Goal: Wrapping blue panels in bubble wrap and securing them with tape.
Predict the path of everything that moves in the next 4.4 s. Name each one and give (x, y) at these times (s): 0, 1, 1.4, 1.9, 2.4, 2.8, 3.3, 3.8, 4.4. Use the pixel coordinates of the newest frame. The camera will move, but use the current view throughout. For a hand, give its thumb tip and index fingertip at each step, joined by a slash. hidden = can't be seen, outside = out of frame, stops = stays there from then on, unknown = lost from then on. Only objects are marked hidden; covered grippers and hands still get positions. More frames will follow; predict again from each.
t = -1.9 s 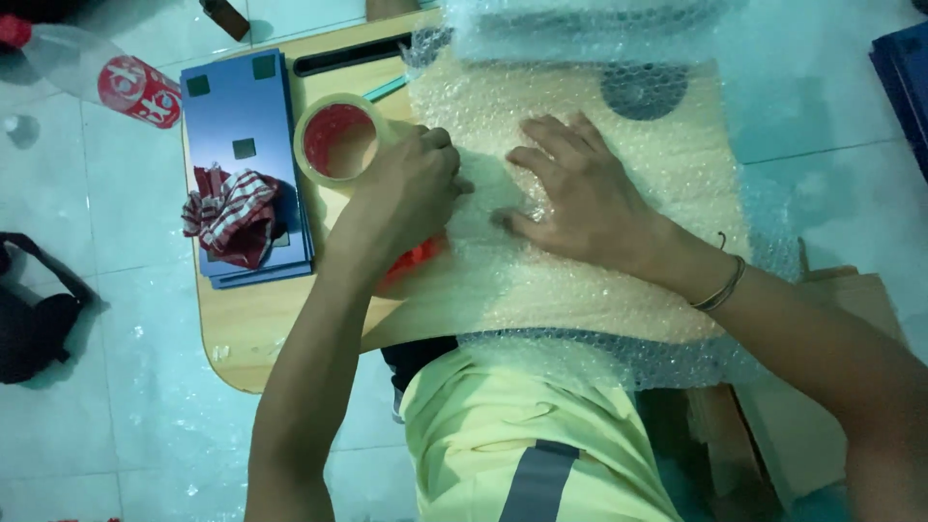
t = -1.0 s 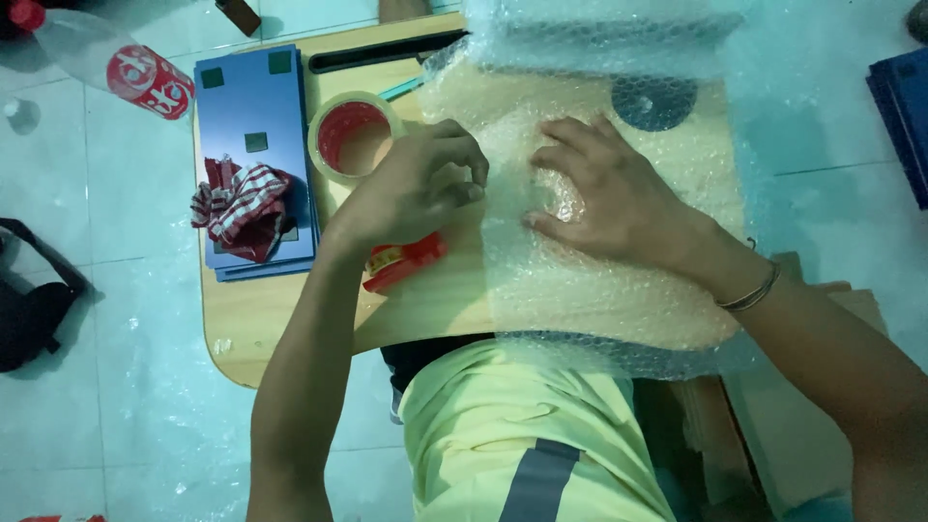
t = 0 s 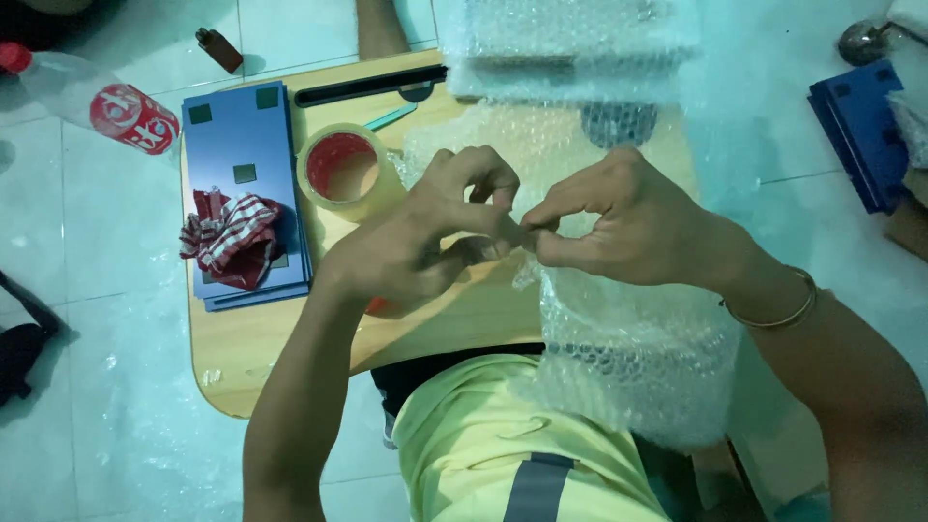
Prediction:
clear bubble wrap sheet: (616, 268) (612, 285) (624, 295) (623, 303) (602, 306) (614, 312) (613, 290) (615, 297) (605, 297)
left hand: (497, 251)/(505, 255) (507, 257)/(506, 249) (497, 271)/(521, 278) (466, 288)/(451, 291) (489, 274)/(487, 261) (446, 323)/(408, 290) (290, 385)/(290, 370) (305, 380)/(276, 354) (272, 381)/(274, 357)
right hand: (540, 239)/(522, 233) (536, 274)/(530, 262) (548, 276)/(531, 276) (557, 280)/(549, 278) (493, 296)/(505, 265) (523, 265)/(515, 254) (572, 236)/(577, 224) (577, 254)/(576, 232) (588, 265)/(597, 255)

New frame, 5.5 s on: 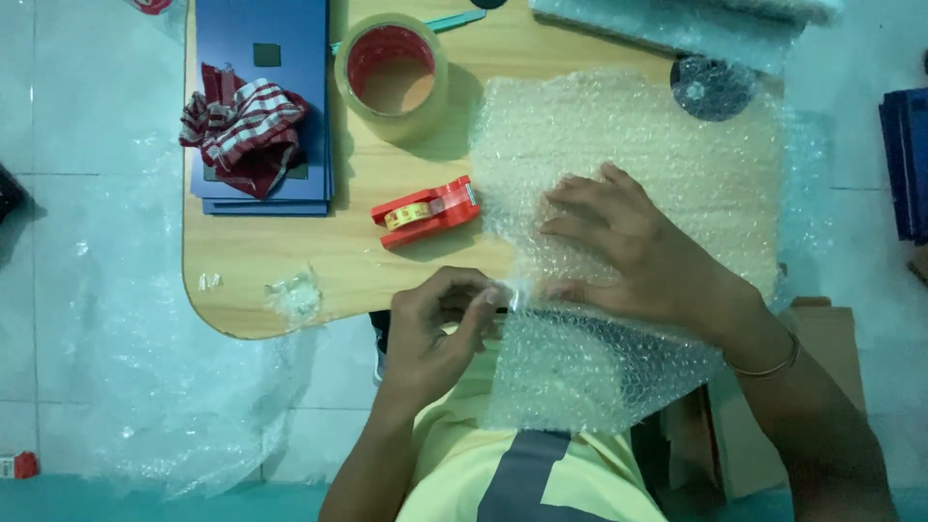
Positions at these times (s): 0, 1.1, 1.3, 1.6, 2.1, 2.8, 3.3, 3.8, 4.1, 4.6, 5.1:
clear bubble wrap sheet: (631, 239) (630, 242) (629, 241) (632, 247) (628, 235) (623, 236) (628, 229) (624, 225) (634, 218) (635, 216) (633, 224)
left hand: (496, 302)/(493, 292) (498, 312)/(498, 300) (494, 312)/(494, 301) (505, 311)/(470, 255) (511, 309)/(506, 293) (467, 346)/(476, 305) (501, 342)/(506, 311) (494, 334)/(498, 323) (493, 311)/(493, 310) (494, 306)/(495, 298) (451, 331)/(454, 285)
right hand: (552, 297)/(545, 230) (546, 302)/(543, 286) (558, 293)/(556, 282) (562, 299)/(559, 287) (543, 329)/(555, 321) (533, 331)/(536, 332) (541, 328)/(543, 324) (531, 331)/(534, 315) (531, 325)/(537, 314) (529, 328)/(530, 317) (528, 331)/(531, 319)

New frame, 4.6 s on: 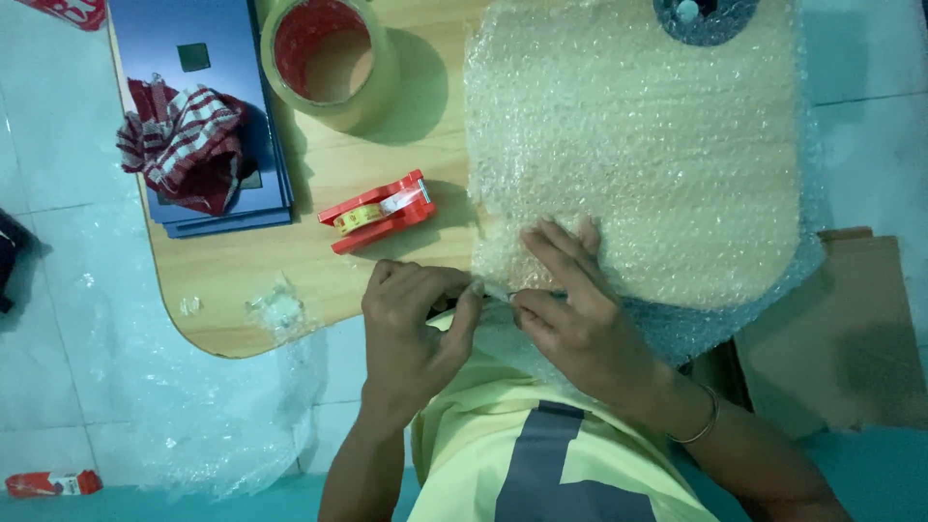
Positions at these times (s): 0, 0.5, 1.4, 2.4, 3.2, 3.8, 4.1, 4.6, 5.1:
clear bubble wrap sheet: (638, 181) (638, 189) (635, 190) (641, 206) (598, 204) (596, 44) (584, 70) (572, 77) (580, 95)
left hand: (476, 294)/(476, 286) (437, 321)/(432, 276) (354, 303)/(345, 296) (368, 335)/(336, 319) (485, 159)/(529, 7) outside outside (525, 226)/(555, 118) (481, 208)/(537, 99)
right hand: (520, 311)/(519, 301) (519, 315)/(520, 303) (520, 318)/(521, 307) (518, 354)/(525, 313) (826, 2)/outside outside outside (652, 195)/(655, 109) (614, 198)/(623, 112)

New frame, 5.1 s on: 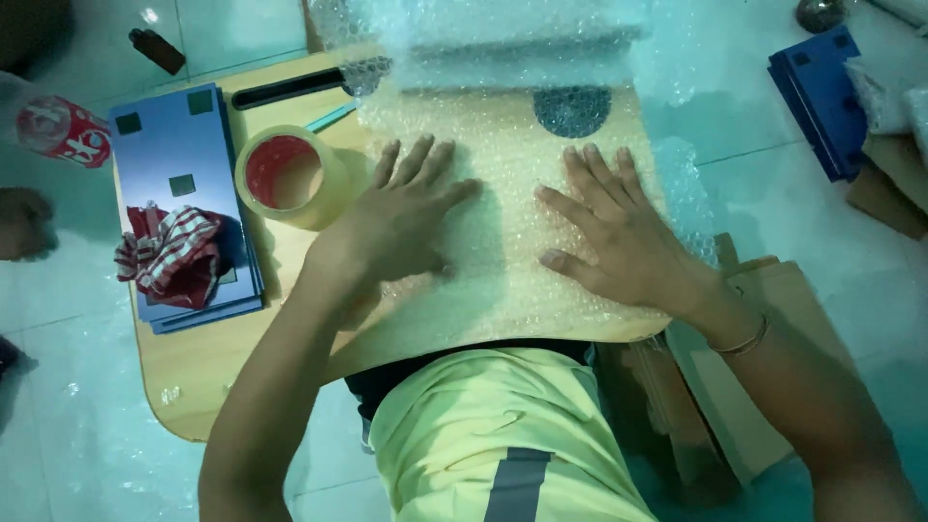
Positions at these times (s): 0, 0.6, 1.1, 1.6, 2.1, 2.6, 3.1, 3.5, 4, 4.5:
clear bubble wrap sheet: (515, 174) (527, 176) (558, 170) (578, 154) (567, 166) stops
red and white checked cloth: (170, 255) (170, 255) (170, 255) (170, 255) (207, 241) (255, 340) (253, 369) stops
blue panel with dark square pads: (183, 199) (183, 199) (183, 199) (183, 199) (183, 199) (183, 199) (183, 199) (175, 209) (203, 202) (194, 202)
left hand: (436, 273)/(476, 181) (479, 306)/(485, 210) (468, 332)/(482, 284) (375, 358)/(363, 344) (253, 254)/(210, 221) (259, 378)/(262, 337) (235, 320)/(170, 281) (286, 259)/(168, 231) (287, 259)/(186, 240) (272, 276)/(162, 242)
right hand: (545, 258)/(544, 188) (588, 271)/(591, 197) (606, 268)/(613, 199) (610, 292)/(603, 242) (588, 294)/(580, 249) (592, 288)/(581, 249) (528, 262)/(512, 228) (266, 148)/(245, 99) (233, 133)/(215, 76) (225, 145)/(210, 76)

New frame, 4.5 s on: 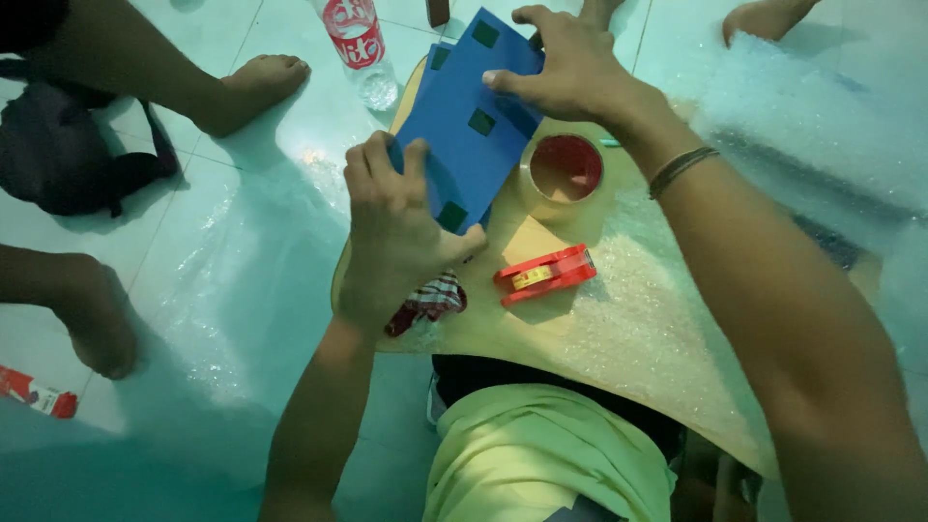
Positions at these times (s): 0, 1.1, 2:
blue panel with dark square pads: (476, 123) (713, 221) outside
left hand: (482, 221)/(423, 142) (571, 306)/(603, 187) (810, 432)/(790, 378)
right hand: (493, 80)/(519, 12) (815, 321)/(801, 108) (893, 378)/outside

